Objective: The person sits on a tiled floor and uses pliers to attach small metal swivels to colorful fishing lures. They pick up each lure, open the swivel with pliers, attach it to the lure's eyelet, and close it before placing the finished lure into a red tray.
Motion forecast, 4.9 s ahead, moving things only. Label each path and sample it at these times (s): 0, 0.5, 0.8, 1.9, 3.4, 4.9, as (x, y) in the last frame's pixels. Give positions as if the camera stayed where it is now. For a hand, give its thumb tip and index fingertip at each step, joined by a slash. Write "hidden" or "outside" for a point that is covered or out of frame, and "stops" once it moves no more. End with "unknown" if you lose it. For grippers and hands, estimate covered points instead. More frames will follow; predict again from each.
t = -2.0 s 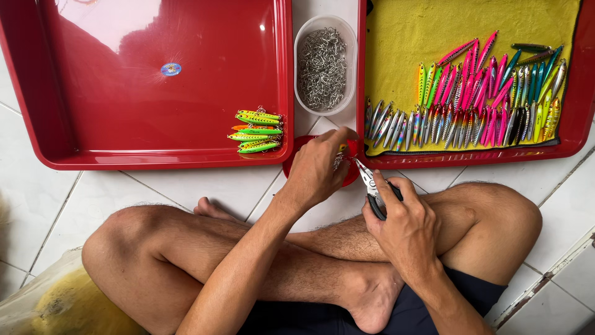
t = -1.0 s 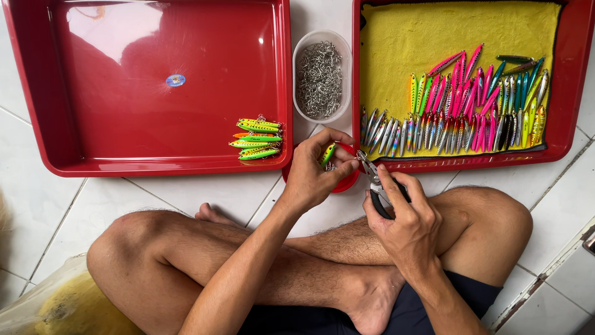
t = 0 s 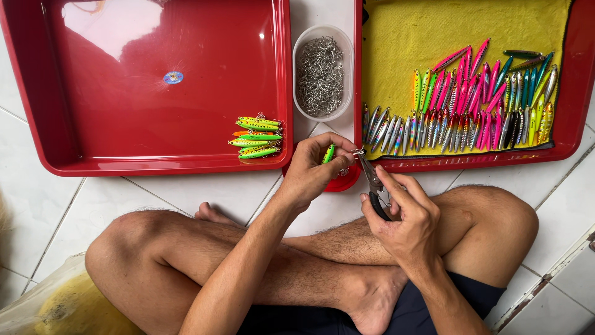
black-handled metal pliers: (375, 184) (377, 184) (379, 182) (376, 183) (379, 185) (383, 154)
left hand: (352, 157)/(357, 148) (355, 155)/(356, 154) (357, 159)/(357, 158) (351, 158)/(347, 156) (333, 173)/(334, 167) (350, 146)/(354, 152)
right hand: (370, 196)/(378, 167) (369, 195)/(379, 165) (373, 194)/(384, 164) (369, 195)/(379, 166) (372, 197)/(380, 169) (364, 167)/(366, 150)

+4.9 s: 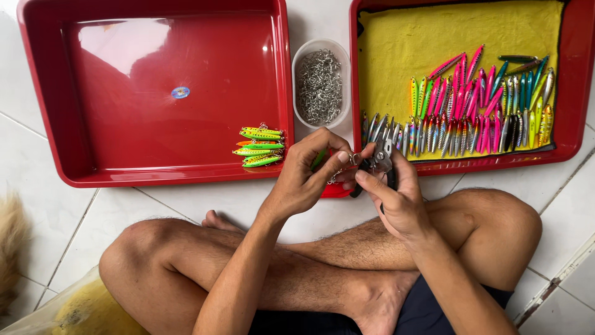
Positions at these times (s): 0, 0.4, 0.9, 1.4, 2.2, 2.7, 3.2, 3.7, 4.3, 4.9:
black-handled metal pliers: (382, 160) (375, 163) (399, 171) (390, 189) (352, 183) (357, 185) (350, 182) (355, 188) (346, 186) (346, 186)
green and yellow spotted fishing lure: (318, 159) (318, 158) (317, 156) (324, 165) (303, 150) (306, 150) (305, 150) (307, 150) stops
small metal swivel: (353, 158) (358, 173) (359, 173) (357, 178) (342, 152) (344, 152) stops
left hand: (348, 154)/(352, 159) (358, 167)/(362, 175) (346, 149)/(356, 142) (358, 175)/(360, 160) (339, 154)/(332, 129) (341, 155)/(336, 131) (339, 155)/(330, 127) (340, 154)/(329, 127) (344, 156)/(332, 124) (346, 157)/(335, 125)
right hand: (363, 173)/(365, 157) (364, 176)/(357, 161) (368, 170)/(379, 163) (362, 169)/(370, 171) (361, 185)/(339, 184) (368, 176)/(339, 191) (361, 177)/(332, 184) (365, 175)/(339, 193) (355, 185)/(327, 185) (359, 184)/(329, 189)

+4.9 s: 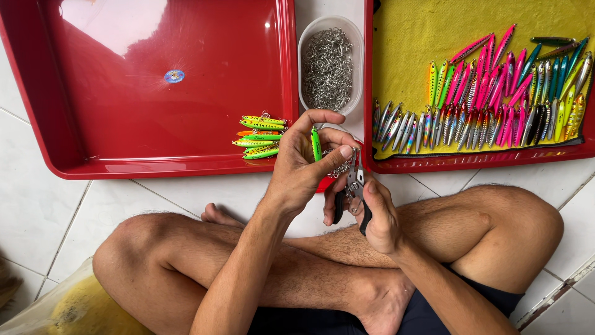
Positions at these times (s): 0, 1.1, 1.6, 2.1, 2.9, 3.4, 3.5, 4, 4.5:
black-handled metal pliers: (354, 183) (364, 167) (405, 141) (361, 157) (355, 155) (355, 154) (355, 154) (356, 156) (361, 158)
green and yellow spotted fishing lure: (316, 144) (323, 146) (366, 151) (341, 133) (342, 129) (342, 129) (342, 128) (342, 130) (345, 135)
small metal swivel: (357, 148) (365, 130) (424, 96) (356, 124) (348, 126) (348, 124) (348, 123) (345, 126) (351, 133)
left hand: (357, 155)/(344, 118) (323, 128)/(341, 122) (364, 162)/(363, 145) (338, 138)/(343, 141) (344, 134)/(351, 130) (342, 133)/(351, 129) (344, 134)/(352, 132) (335, 137)/(340, 132) (342, 139)/(349, 133)
right hand: (369, 182)/(335, 186) (374, 164)/(346, 172) (422, 136)/(390, 139) (369, 157)/(343, 161) (360, 150)/(340, 168) (362, 150)/(342, 169) (360, 150)/(342, 169) (362, 152)/(347, 173) (371, 156)/(355, 179)

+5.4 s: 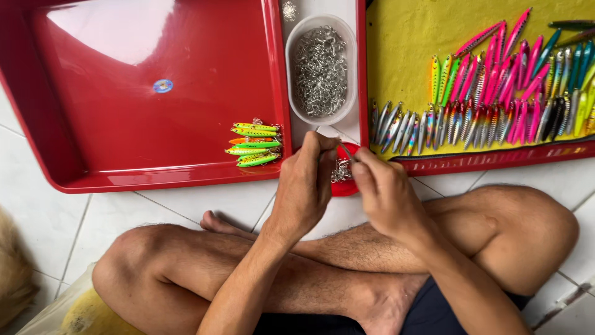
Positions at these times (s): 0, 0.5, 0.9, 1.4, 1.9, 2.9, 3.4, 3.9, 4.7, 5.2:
black-handled metal pliers: (351, 156) (349, 156) (347, 155) (366, 199) (320, 191) (372, 200) (371, 193) (386, 182) (387, 180) (395, 170)
green and yellow spotted fishing lure: hidden hidden hidden (285, 133) (277, 137) (305, 173) (293, 171) (312, 176) (315, 175) (322, 169)
small metal swivel: hidden hidden hidden hidden hidden hidden (349, 166) (357, 181) (358, 167) (358, 175)
left hand: (331, 153)/(335, 148) (331, 154)/(335, 151) (329, 152)/(333, 146) (281, 141)/(286, 129) (279, 143)/(272, 124) (318, 184)/(323, 147) (331, 184)/(314, 126) (355, 182)/(340, 119) (352, 168)/(323, 122) (362, 184)/(346, 113)
right hand: (356, 165)/(350, 171) (357, 164)/(346, 181) (357, 163)/(345, 179) (357, 203)/(362, 188) (317, 200)/(327, 184) (356, 206)/(355, 195) (349, 208)/(351, 184) (355, 187)/(375, 172) (347, 168)/(372, 168) (364, 176)/(382, 165)

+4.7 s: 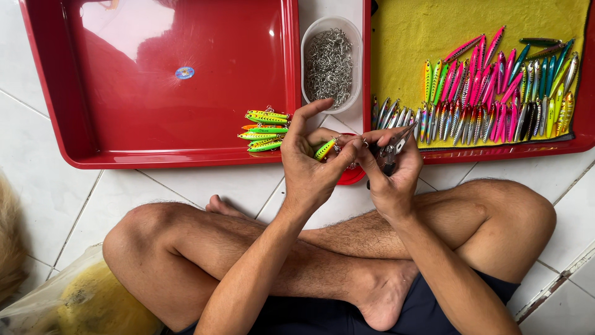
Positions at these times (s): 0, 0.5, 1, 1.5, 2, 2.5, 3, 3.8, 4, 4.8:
black-handled metal pliers: (389, 154) (395, 149) (362, 171) (364, 168) (366, 177) (364, 161) (364, 169) (363, 174) stops
green and yellow spotted fishing lure: (325, 149) (332, 142) (307, 138) (308, 138) (311, 140) (308, 137) (309, 138) (313, 139) stops
left hand: (359, 142)/(334, 101) (367, 156)/(355, 93) (353, 142)/(339, 97) (356, 149)/(343, 100) (355, 146)/(343, 106) (354, 143)/(338, 101) (355, 143)/(344, 103) (357, 143)/(353, 105) stops
right hand: (354, 143)/(375, 145) (367, 154)/(383, 146) (366, 179)/(353, 175) (367, 174)/(354, 181) (372, 172)/(354, 187) (361, 169)/(366, 170) (368, 169)/(355, 183) (372, 170)/(353, 188) stops

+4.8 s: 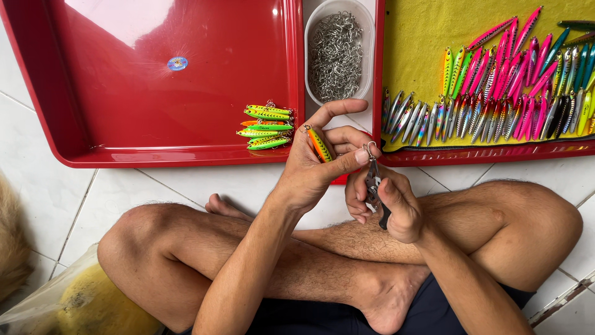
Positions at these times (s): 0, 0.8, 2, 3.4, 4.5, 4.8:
black-handled metal pliers: (374, 183) (381, 162) (370, 165) stops
green and yellow spotted fishing lure: (318, 145) (329, 126) (352, 126) (350, 128) stops
small metal swivel: (370, 147) (378, 118) (360, 127) (359, 127) (356, 127) (353, 123)
left hand: (368, 154)/(364, 108) (351, 126)/(353, 116) (364, 149)/(362, 131) (357, 149)/(358, 132) (352, 147)/(355, 132) (352, 146)/(352, 133)
right hand: (382, 182)/(363, 198) (387, 142)/(368, 162) (374, 150)/(354, 171) (372, 155)/(356, 178) stops

